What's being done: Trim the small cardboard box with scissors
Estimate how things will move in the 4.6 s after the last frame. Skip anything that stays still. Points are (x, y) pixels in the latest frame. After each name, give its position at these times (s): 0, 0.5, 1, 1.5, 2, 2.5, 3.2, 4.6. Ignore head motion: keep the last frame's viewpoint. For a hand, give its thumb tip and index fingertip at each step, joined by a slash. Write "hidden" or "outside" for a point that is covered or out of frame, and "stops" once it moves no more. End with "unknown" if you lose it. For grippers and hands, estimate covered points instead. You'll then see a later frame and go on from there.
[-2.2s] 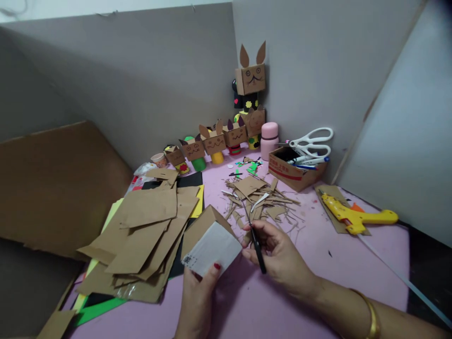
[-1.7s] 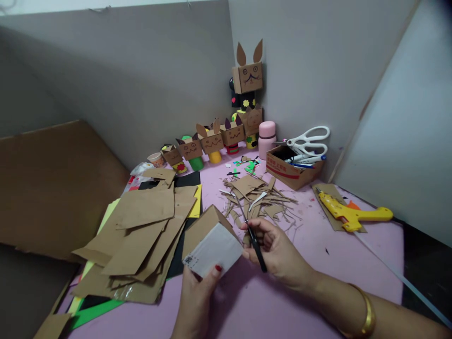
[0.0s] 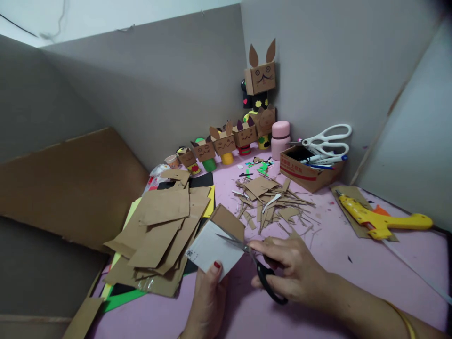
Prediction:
small cardboard box with white side: (216, 243) (216, 243) (215, 243) (217, 243) (219, 244) (221, 244) (210, 243) (233, 251)
black-handled scissors: (255, 257) (255, 257) (254, 256) (256, 257) (257, 255) (258, 255) (263, 255) (261, 238)
left hand: (214, 257)/(213, 233) (215, 257)/(214, 233) (214, 259)/(211, 233) (221, 261)/(217, 235) (224, 261)/(224, 237) (225, 259)/(223, 237) (189, 261)/(222, 246) (243, 271)/(209, 237)
right hand: (253, 282)/(245, 258) (252, 283)/(247, 263) (255, 274)/(249, 268) (255, 281)/(246, 254) (255, 273)/(253, 259) (256, 272)/(252, 260) (257, 271)/(252, 260) (252, 248)/(242, 231)

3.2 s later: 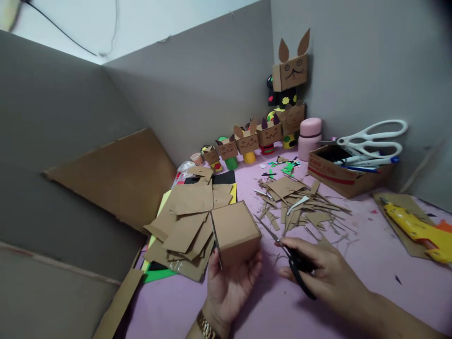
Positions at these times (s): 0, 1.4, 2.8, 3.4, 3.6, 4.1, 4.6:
small cardboard box with white side: (235, 235) (257, 245) (264, 242) (253, 242) (254, 244) (254, 248) (249, 246)
black-handled scissors: (289, 254) (287, 236) (289, 229) (290, 227) (288, 241) stops
left hand: (216, 248)/(246, 239) (267, 266)/(234, 229) (247, 265)/(243, 226) (255, 260)/(227, 228) (254, 261)/(226, 227) (258, 266)/(224, 229) (256, 261)/(226, 231)
right hand: (282, 268)/(276, 257) (278, 244)/(266, 228) (282, 242)/(276, 215) (285, 229)/(278, 220) (279, 249)/(272, 223) (279, 251)/(269, 223) (276, 249)/(267, 231)

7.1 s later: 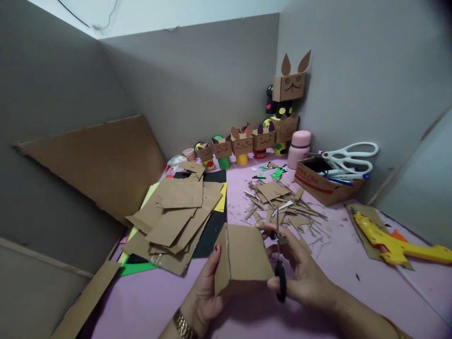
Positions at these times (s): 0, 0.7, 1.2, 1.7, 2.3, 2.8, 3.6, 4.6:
small cardboard box with white side: (242, 259) (216, 242) (219, 241) stops
black-handled scissors: (279, 256) (260, 267) (260, 267) (261, 268) (260, 266) (262, 269) (265, 270) (262, 264)
left hand: (225, 246)/(242, 250) (209, 237)/(203, 220) (211, 238)/(205, 223) stops
right hand: (266, 281)/(267, 225) (260, 296)/(250, 275) (255, 289)/(252, 273) (257, 287)/(254, 271) (256, 288)/(253, 273) (259, 294)/(256, 275) (259, 293)/(271, 287) (258, 285)/(259, 273)

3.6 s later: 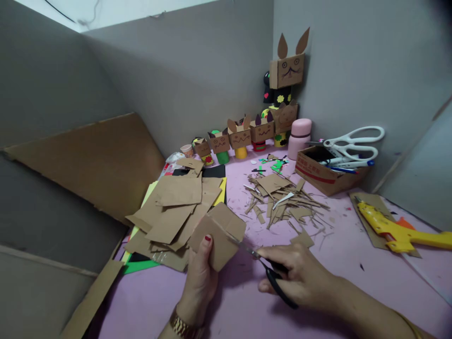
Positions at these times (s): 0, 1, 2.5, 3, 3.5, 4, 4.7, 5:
small cardboard box with white side: (218, 236) (218, 236) (226, 240) (229, 241) (229, 241) (224, 238) (221, 237) (217, 236)
left hand: (207, 233)/(202, 219) (208, 234)/(204, 220) (214, 238)/(210, 221) (219, 240)/(214, 221) (219, 239)/(215, 221) (213, 237)/(210, 220) (209, 235)/(207, 221) (203, 234)/(201, 219)
right hand: (258, 288)/(270, 281) (257, 279)/(258, 267) (256, 280)/(260, 269) (257, 279)/(262, 270) (258, 274)/(258, 265) (259, 280)/(254, 260) (256, 278)/(258, 268) (257, 277)/(266, 275)

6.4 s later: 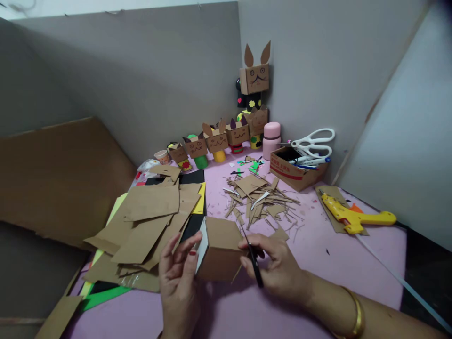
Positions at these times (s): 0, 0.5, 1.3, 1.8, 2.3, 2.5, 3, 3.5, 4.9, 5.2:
small cardboard box with white side: (220, 250) (219, 249) (184, 245) (188, 245) (187, 244) (186, 245) (190, 247) (190, 247) (196, 248) (198, 247)
black-handled scissors: (251, 254) (255, 259) (240, 248) (242, 248) (243, 249) (243, 248) stops
left hand: (191, 250)/(179, 234) (198, 249)/(213, 240) (178, 254)/(166, 231) (181, 254)/(173, 232) (179, 252)/(172, 230) (177, 253)/(171, 230) (179, 257)/(172, 231) (179, 257)/(174, 232) (184, 259)/(182, 230) (186, 259)/(185, 229)
right hand: (246, 260)/(240, 251) (246, 260)/(240, 254) (236, 265)/(235, 250) (235, 265)/(243, 260) (237, 263)/(246, 264) (237, 266)/(246, 265) (239, 270)/(240, 260) (238, 269)/(243, 261) (236, 264)/(246, 263) (239, 262)/(243, 256)

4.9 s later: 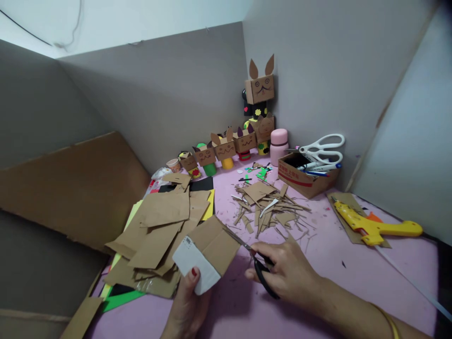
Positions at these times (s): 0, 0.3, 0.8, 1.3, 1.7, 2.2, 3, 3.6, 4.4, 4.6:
small cardboard box with white side: (206, 254) (209, 254) (209, 254) (211, 255) (211, 256) (213, 256) (218, 258) (206, 254) (218, 260) (221, 260)
left hand: (195, 265)/(193, 236) (197, 265)/(196, 236) (198, 263)/(196, 235) (198, 264)/(198, 235) (197, 266)/(198, 235) (199, 266)/(201, 236) (203, 267)/(204, 235) (195, 266)/(189, 236) (207, 268)/(207, 236) (212, 268)/(209, 239)
right hand: (246, 273)/(256, 272) (249, 271)/(252, 265) (247, 268)/(257, 270) (248, 267)/(255, 266) (248, 268)/(255, 268) (248, 266)/(255, 267) (251, 261)/(249, 258) (248, 272)/(246, 262) (244, 260)/(240, 241) (245, 266)/(242, 235)

